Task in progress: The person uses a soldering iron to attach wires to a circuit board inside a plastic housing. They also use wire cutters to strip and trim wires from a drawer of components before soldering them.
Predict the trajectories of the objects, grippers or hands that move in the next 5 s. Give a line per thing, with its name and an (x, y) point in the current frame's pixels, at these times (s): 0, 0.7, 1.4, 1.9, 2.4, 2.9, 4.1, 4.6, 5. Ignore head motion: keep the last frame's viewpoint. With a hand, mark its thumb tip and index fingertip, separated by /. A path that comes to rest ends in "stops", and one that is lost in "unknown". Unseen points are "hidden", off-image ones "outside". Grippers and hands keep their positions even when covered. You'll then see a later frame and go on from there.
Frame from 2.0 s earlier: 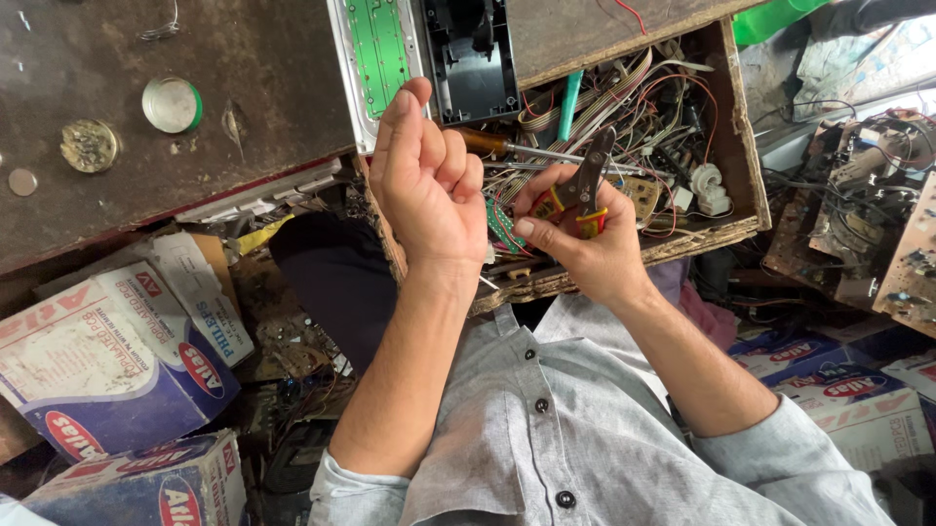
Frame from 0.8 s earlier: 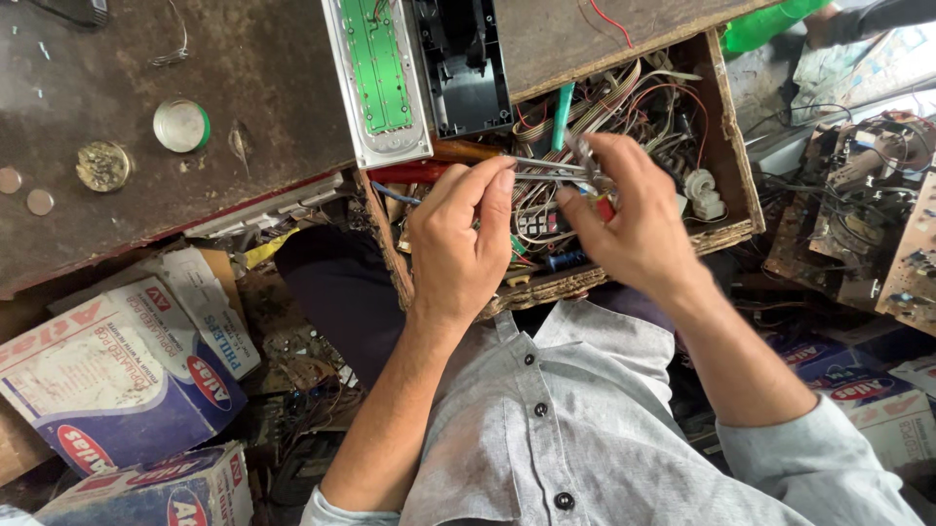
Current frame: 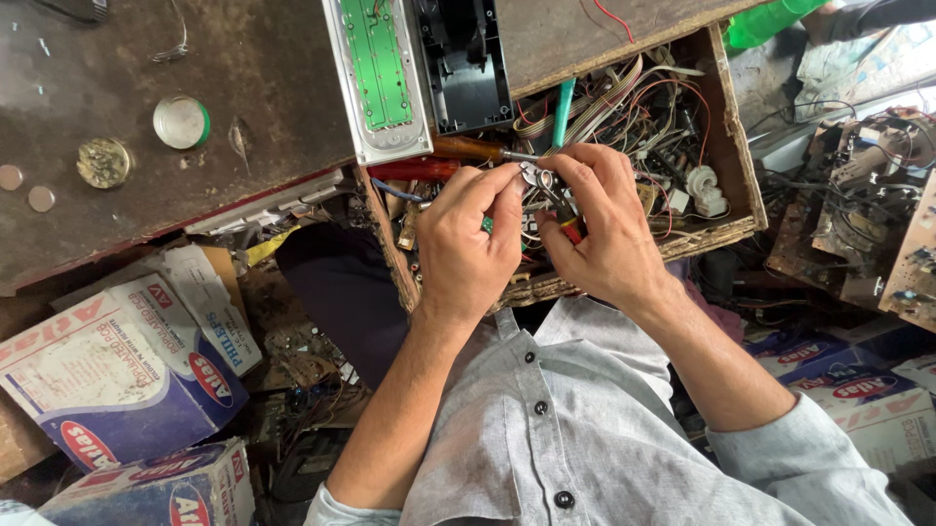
wire cutters with red and yellow handles: (559, 209) (593, 176) (556, 198) (559, 198) (566, 200) (583, 174) (573, 208) (565, 203) (623, 161)
short thin black wire: (522, 168) (512, 137) (524, 148) (528, 150) (528, 156) (522, 155) (530, 157) (532, 167) (524, 155)
left hand: (517, 177)/(518, 165) (507, 148)/(505, 131) (515, 160)/(514, 141) (521, 166)/(522, 149) (519, 164)/(521, 154) (510, 153)/(517, 149) (521, 163)/(522, 153) (525, 176)/(524, 166) (513, 163)/(516, 156)
right hand: (545, 218)/(547, 160) (558, 170)/(564, 145) (551, 215)/(553, 147) (552, 222)/(543, 144) (556, 218)/(549, 165) (569, 207)/(549, 169) (573, 226)/(560, 151) (568, 227)/(552, 179) (644, 173)/(592, 130)

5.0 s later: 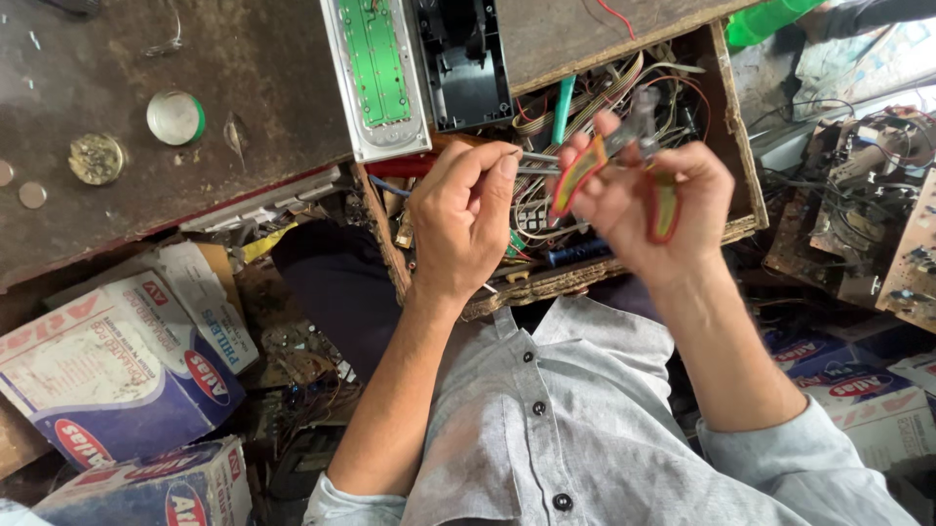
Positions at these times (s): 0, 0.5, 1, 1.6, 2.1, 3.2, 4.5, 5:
wire cutters with red and yellow handles: (622, 158) (570, 201) (565, 196) (630, 155) (589, 194) (572, 195) (592, 190) (841, 114)
short thin black wire: (521, 152) (528, 153) (534, 163) (526, 143) (534, 150) (530, 146) (514, 149) (495, 149)
left hand: (510, 160)/(513, 153) (519, 163)/(519, 152) (527, 172)/(528, 161) (511, 151)/(521, 145) (524, 155)/(523, 149) (521, 152)/(525, 146) (504, 155)/(513, 149) (492, 159)/(492, 152)
right hand: (643, 169)/(590, 126) (573, 223)/(551, 146) (568, 226)/(542, 185) (629, 176)/(604, 127) (592, 212)/(571, 151) (561, 232)/(532, 197) (588, 220)/(570, 179) (900, 114)/(838, 68)

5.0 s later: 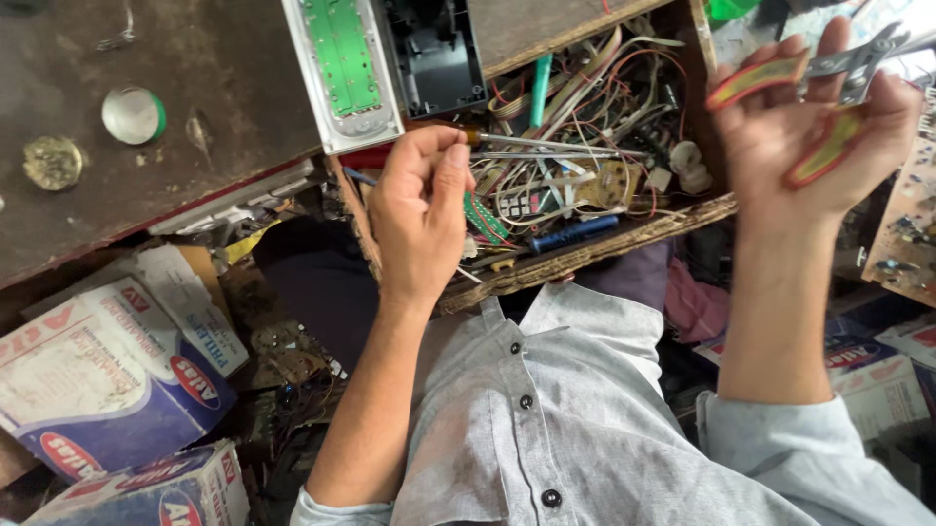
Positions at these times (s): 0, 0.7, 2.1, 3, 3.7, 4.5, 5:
wire cutters with red and yellow handles: (819, 88) (547, 266) (559, 187) (584, 172) (702, 127) (557, 192) (550, 193)
short thin black wire: (465, 137) (484, 145) (520, 181) (472, 141) (485, 99) (494, 145) (504, 146)
left hand: (463, 148)/(463, 140) (481, 155)/(478, 156) (510, 194)/(513, 171) (474, 156)/(486, 152) (474, 106)/(488, 116) (482, 148)/(484, 141) (503, 156)/(504, 153)
right hand: (877, 87)/(816, 40) (561, 289)/(554, 199) (565, 162)/(557, 177) (613, 166)/(617, 178) (746, 113)/(708, 84) (566, 217)/(567, 113) (554, 219)/(545, 136)

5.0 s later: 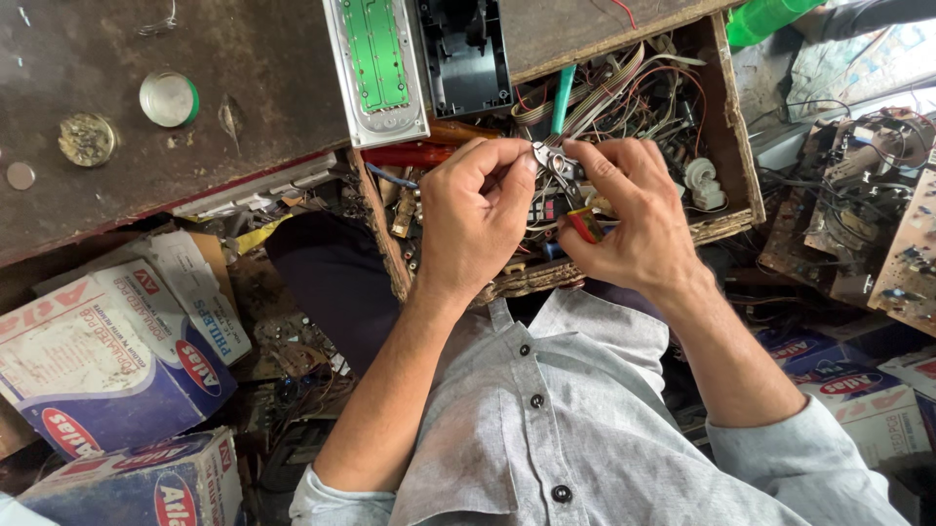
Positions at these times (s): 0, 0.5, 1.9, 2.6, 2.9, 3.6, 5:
wire cutters with red and yellow handles: (570, 197) (558, 175) (595, 142) stops
short thin black wire: (531, 148) (539, 120) (555, 171) (557, 166) (548, 175) (480, 116) (524, 178)
wooden drawer of components: (562, 161) (562, 161) (562, 161) (562, 161) (562, 161) (557, 168) (536, 120)
left hand: (530, 157)/(531, 154) (533, 127)/(532, 114) (532, 177)/(546, 165) (540, 174)/(545, 162) (532, 166)/(527, 174) (466, 123)/(455, 138) (499, 182)/(497, 186)
right hand: (573, 222)/(570, 142) (538, 202)/(548, 149) (580, 165)/(617, 175) (577, 168)/(617, 177) (571, 171)/(613, 182) (603, 293)/(602, 251) (534, 189)/(528, 182)

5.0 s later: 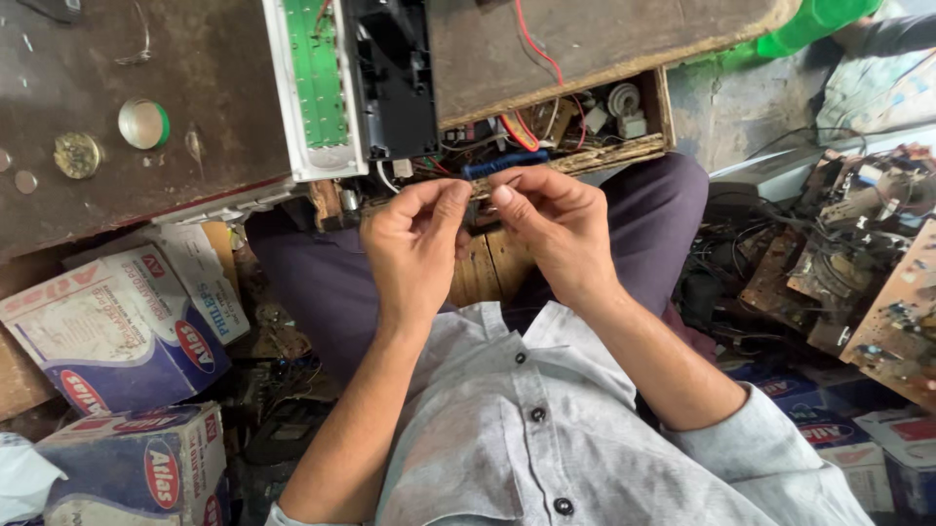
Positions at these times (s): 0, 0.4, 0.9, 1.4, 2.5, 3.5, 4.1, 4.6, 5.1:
short thin black wire: (490, 184) (458, 183) (475, 195) (434, 183) (435, 170) (434, 190) (431, 189) (426, 78) (455, 83)
left hand: (462, 187)/(463, 191) (441, 194)/(458, 203) (445, 192)/(448, 210) (449, 195)/(448, 219) (453, 182)/(454, 192) (447, 167)/(441, 171) (446, 171)/(443, 177) (418, 88)/(426, 75) (437, 60)/(438, 69)
right hand: (501, 196)/(496, 188) (468, 197)/(477, 191) (510, 208)/(560, 203) (497, 214)/(513, 227) (486, 194)/(509, 224) (484, 177)/(511, 145) (488, 196)/(510, 205) (494, 130)/(543, 119) (500, 105)/(539, 109)

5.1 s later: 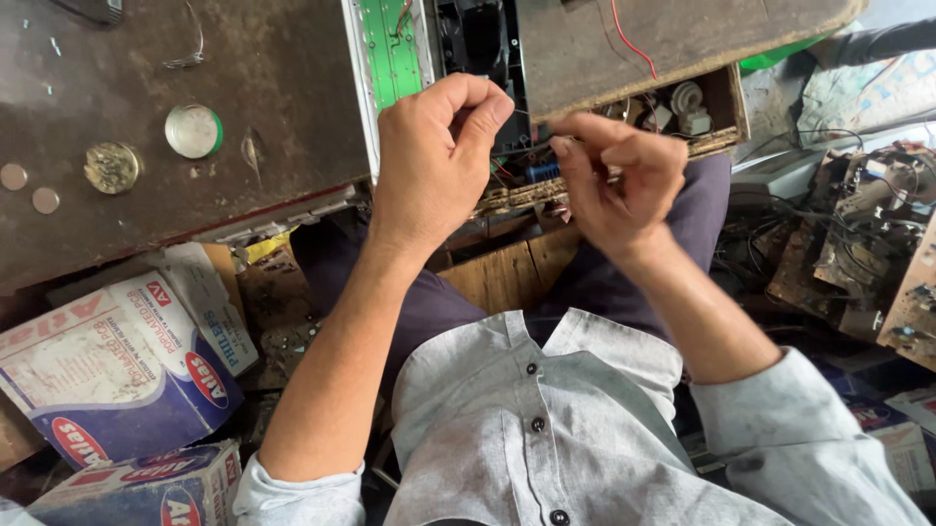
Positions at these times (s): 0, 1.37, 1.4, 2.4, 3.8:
short thin black wire: (522, 114) (520, 92) (520, 92) (516, 90) (463, 91)
left hand: (507, 93)/(503, 100) (508, 73)/(505, 84) (508, 73)/(505, 83) (498, 83)/(499, 92) (445, 76)/(462, 83)
right hand: (561, 135)/(609, 141) (559, 81)/(602, 87) (563, 79)/(607, 88) (578, 111)/(651, 120) (545, 133)/(567, 105)

